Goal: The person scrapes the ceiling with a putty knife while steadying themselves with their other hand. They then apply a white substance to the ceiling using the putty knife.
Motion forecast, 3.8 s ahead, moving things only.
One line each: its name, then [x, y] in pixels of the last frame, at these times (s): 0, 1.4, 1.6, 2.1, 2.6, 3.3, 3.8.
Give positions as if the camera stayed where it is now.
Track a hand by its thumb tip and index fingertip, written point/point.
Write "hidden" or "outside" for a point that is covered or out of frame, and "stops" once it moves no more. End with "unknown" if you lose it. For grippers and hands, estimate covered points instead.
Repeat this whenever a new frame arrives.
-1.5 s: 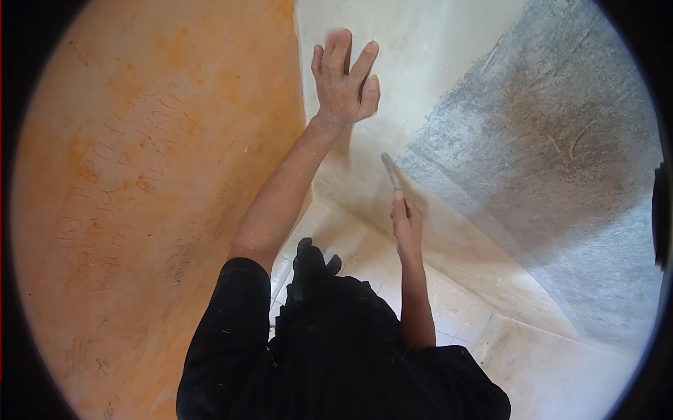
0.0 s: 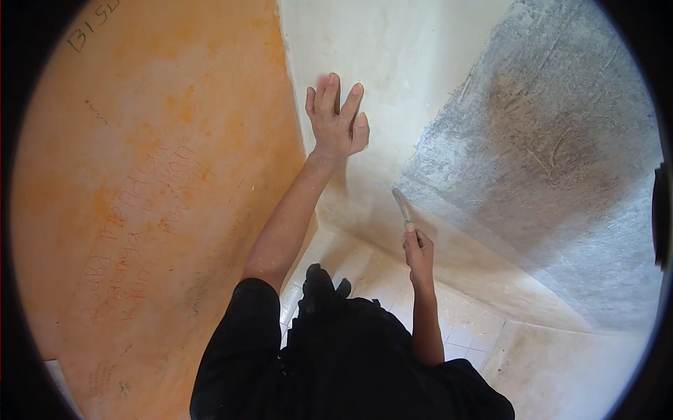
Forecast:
green-handled putty knife: [405, 212] [393, 202] [403, 213] [387, 208] [373, 207] [369, 211] [366, 212]
right hand: [410, 227]/[405, 244] [397, 218]/[392, 234] [405, 226]/[398, 243] [386, 221]/[383, 232] [375, 220]/[373, 210] [542, 252]/[563, 250] [531, 234]/[559, 249]

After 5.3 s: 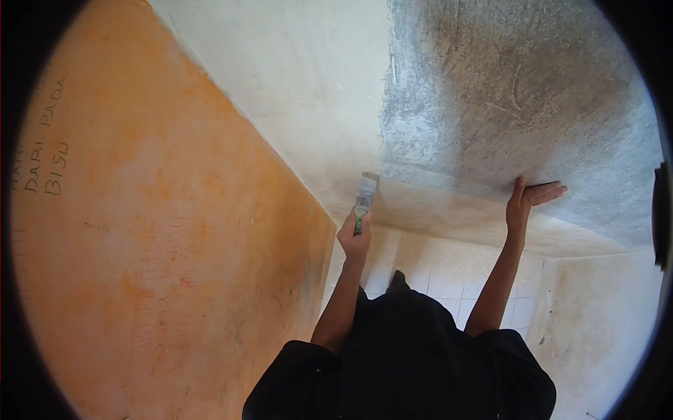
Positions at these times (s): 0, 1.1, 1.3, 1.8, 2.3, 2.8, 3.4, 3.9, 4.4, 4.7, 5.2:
left hand: [368, 214]/[359, 206] [371, 212]/[363, 203] [369, 210]/[360, 201] [373, 213]/[363, 206] [376, 214]/[368, 208] [376, 212]/[368, 208] [364, 216]/[368, 220] [371, 210]/[375, 213] stops

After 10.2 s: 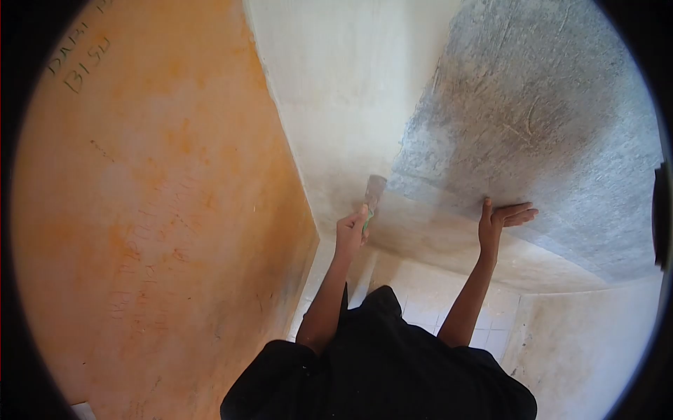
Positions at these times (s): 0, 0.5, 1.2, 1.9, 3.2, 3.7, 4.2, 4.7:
left hand: [363, 210]/[365, 228] [363, 211]/[367, 229] [365, 212]/[377, 218] [362, 213]/[368, 228] [361, 214]/[372, 219] [364, 219]/[369, 229] [360, 214]/[368, 220] [362, 214]/[366, 224]

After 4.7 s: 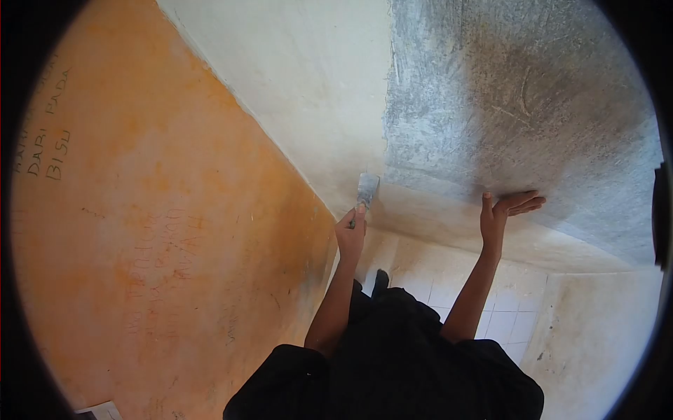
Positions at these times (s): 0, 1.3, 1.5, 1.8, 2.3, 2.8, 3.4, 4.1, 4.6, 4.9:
green-handled putty knife: [363, 199] [377, 174] [370, 204] [373, 203] [380, 183] [378, 206] [377, 202] stops
left hand: [363, 210]/[369, 219] [376, 192]/[383, 200] [370, 211]/[378, 218] [373, 211]/[379, 216] [379, 195]/[385, 210] [378, 210]/[383, 225] [377, 211]/[383, 226] [374, 207]/[384, 218] [372, 205]/[379, 222] [371, 209]/[377, 224]

